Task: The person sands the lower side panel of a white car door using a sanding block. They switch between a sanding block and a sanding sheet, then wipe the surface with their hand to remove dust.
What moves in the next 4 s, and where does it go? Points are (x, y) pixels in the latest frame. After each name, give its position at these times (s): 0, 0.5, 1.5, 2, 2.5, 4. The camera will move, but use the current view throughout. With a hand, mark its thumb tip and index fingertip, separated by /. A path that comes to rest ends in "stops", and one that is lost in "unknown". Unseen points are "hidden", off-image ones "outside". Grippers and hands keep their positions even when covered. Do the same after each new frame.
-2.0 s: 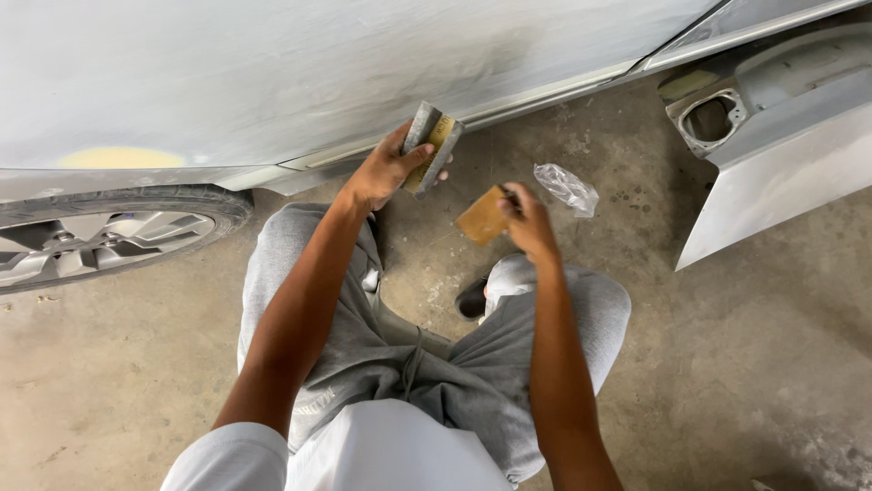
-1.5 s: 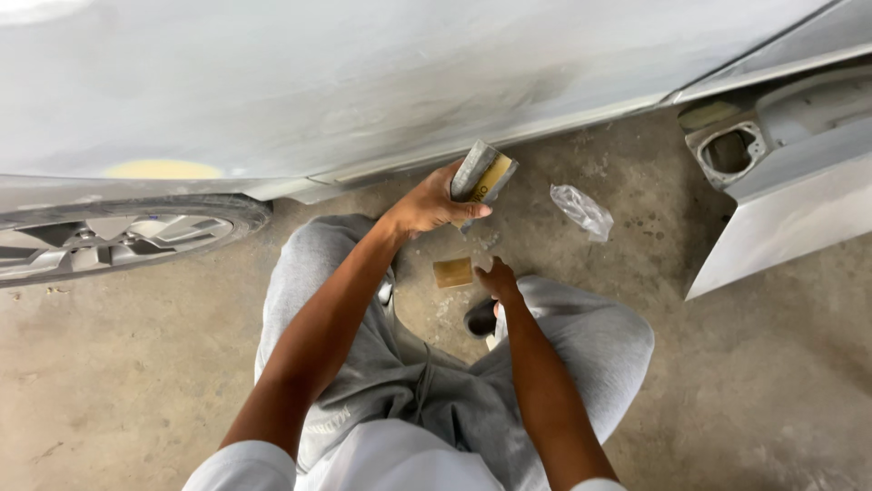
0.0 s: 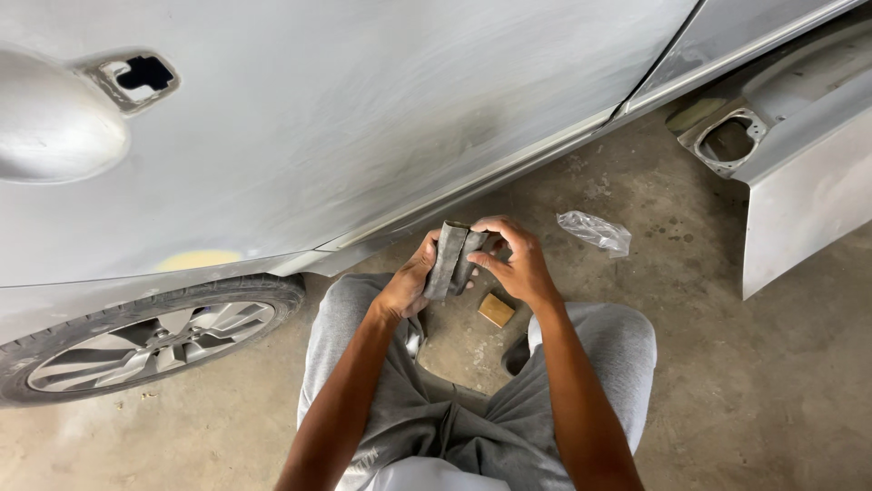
gray sandpaper-wrapped sanding block: (455, 261) (464, 259) (452, 247) (453, 248) (455, 257) (474, 258)
left hand: (428, 245)/(460, 234) (439, 241)/(466, 246) (443, 241)/(466, 233) (427, 232)/(452, 222) (445, 257)/(460, 236) (463, 257)/(476, 256)
right hand: (467, 256)/(474, 227) (471, 249)/(477, 228) (471, 244)/(481, 216) (460, 248)/(476, 209) (464, 256)/(481, 222) (488, 244)/(486, 235)

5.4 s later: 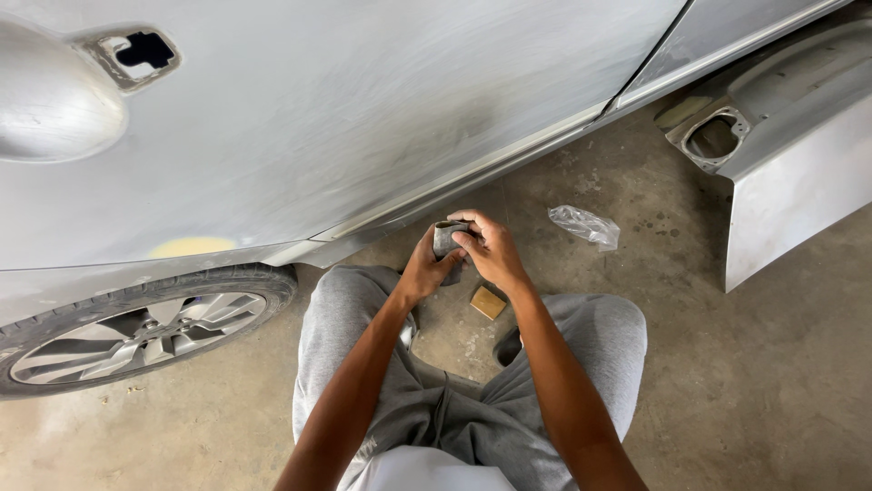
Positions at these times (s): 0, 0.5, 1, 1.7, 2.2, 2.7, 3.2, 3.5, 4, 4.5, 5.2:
gray sandpaper-wrapped sanding block: (450, 247) (419, 232) (417, 231) (438, 230) (440, 228) (454, 229) (454, 229) (457, 230) (455, 235) (457, 235) (460, 231)
left hand: (465, 249)/(462, 232) (425, 225)/(427, 216) (392, 211)/(395, 194) (417, 217)/(403, 202) (417, 213)/(406, 216) (429, 217)/(436, 211) (437, 222)/(436, 220) (437, 220)/(437, 225) (437, 221)/(434, 227) (441, 223)/(432, 220) (461, 230)/(443, 230)
right hand: (453, 235)/(451, 218) (435, 255)/(449, 246) (437, 239)/(440, 243) (459, 220)/(452, 213) (467, 215)/(465, 209) (472, 219)/(472, 207) (478, 216)/(472, 205) (479, 212)/(473, 209) (467, 221)/(471, 219) (464, 222)/(473, 222) (476, 217)/(471, 226)

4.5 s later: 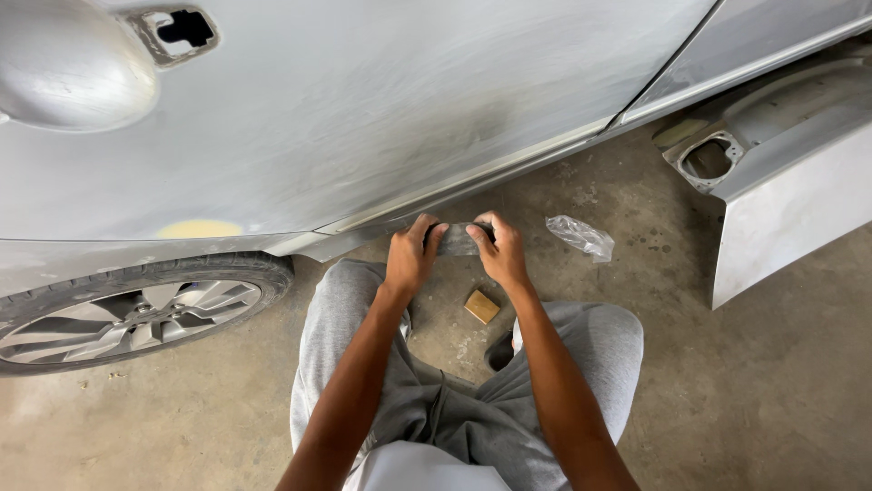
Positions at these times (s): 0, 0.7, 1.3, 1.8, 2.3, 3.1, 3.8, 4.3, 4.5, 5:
gray sandpaper-wrapped sanding block: (459, 239) (462, 235) (463, 239) (451, 230) (433, 223) (460, 264) (476, 221) outside outside outside
left hand: (445, 226)/(436, 223) (463, 234)/(445, 233) (464, 232)/(457, 241) (449, 223)/(444, 233) (432, 212)/(428, 231) (453, 225)/(448, 245) (433, 208)/(425, 216) (405, 201)/(401, 200) (404, 197)/(401, 198) (419, 203)/(411, 200)
right hand: (467, 226)/(475, 227) (479, 222)/(473, 231) (475, 227)/(471, 237) (457, 232)/(459, 246) (443, 244)/(455, 254) (469, 229)/(469, 242) (487, 225)/(483, 197) (538, 9)/outside (454, 24)/outside (435, 49)/outside

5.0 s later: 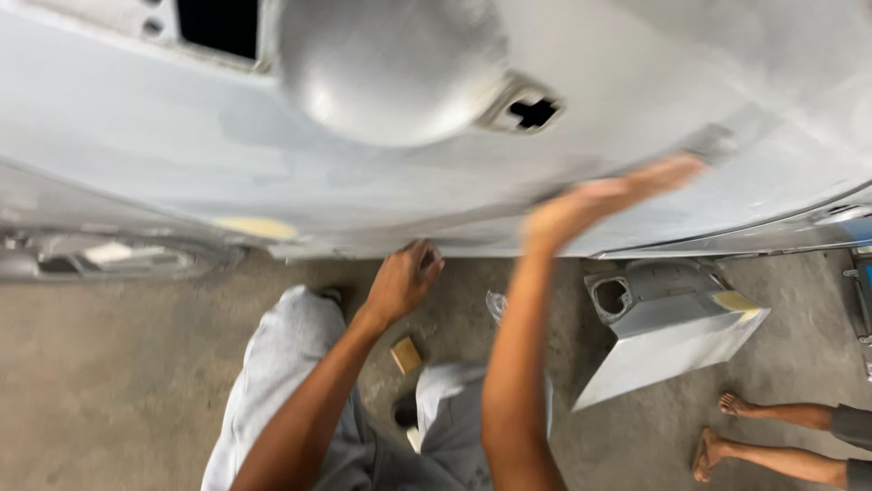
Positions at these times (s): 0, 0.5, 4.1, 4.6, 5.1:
gray sandpaper-wrapped sanding block: (677, 158) (700, 175) outside hidden hidden
left hand: (441, 262)/(431, 253) (432, 253)/(434, 243) (595, 64)/outside outside unknown
right hand: (610, 196)/(687, 173) (663, 198)/(712, 169) (437, 323)/(438, 297) stops

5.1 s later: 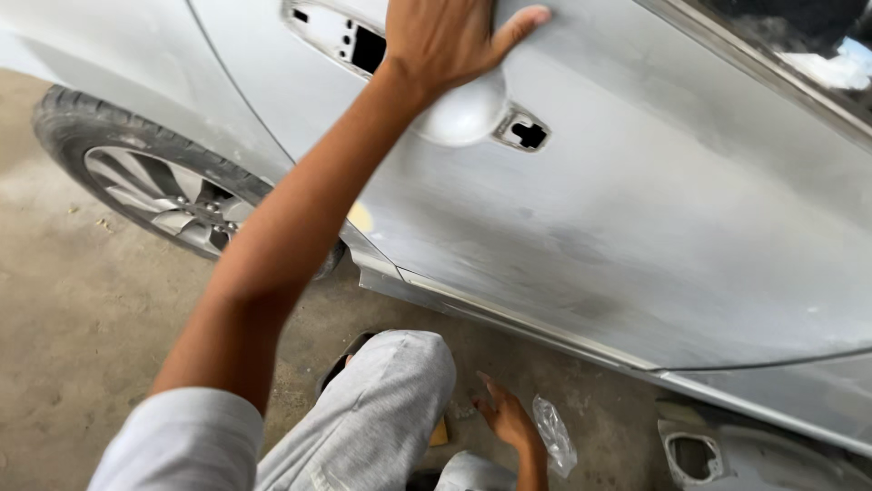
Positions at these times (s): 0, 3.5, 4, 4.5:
right hand: (474, 398)/(481, 372) (476, 388)/(483, 369) (481, 382)/(488, 366) (469, 375)/(481, 351)

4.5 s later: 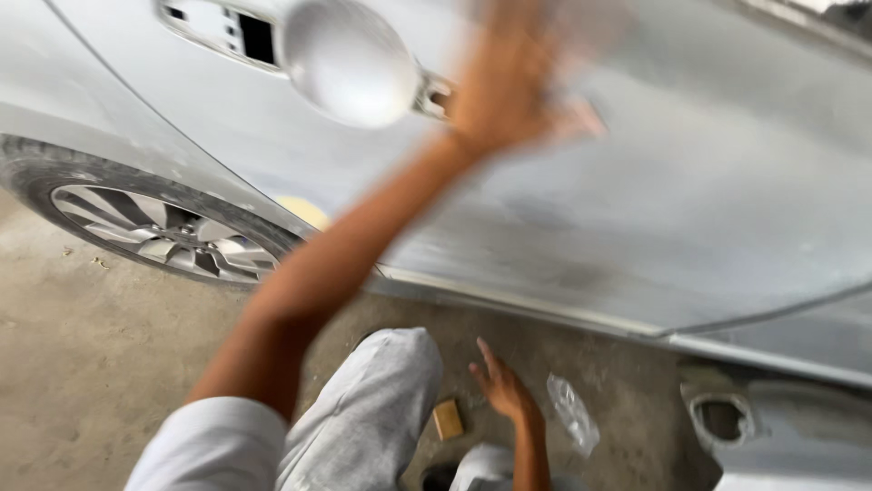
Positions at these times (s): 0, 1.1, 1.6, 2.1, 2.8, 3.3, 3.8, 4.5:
gray sandpaper-wrapped sanding block: (579, 34) (592, 255) (593, 222) (592, 261) (624, 291) (607, 244) (708, 200) (716, 163)
left hand: (628, 150)/(654, 54) (572, 281)/(636, 256) (568, 263)/(622, 231) (581, 276)/(611, 288) (526, 346)/(537, 340) (521, 365)/(523, 357) (508, 364)/(512, 354) (514, 370)/(516, 359)
right hand: (471, 364)/(482, 338) (461, 372)/(471, 352) (469, 382)/(480, 359) (570, 315)/(598, 300) (645, 299)/(618, 297) (617, 264)/(608, 281) (731, 227)/(707, 241) (709, 184)/(686, 198)

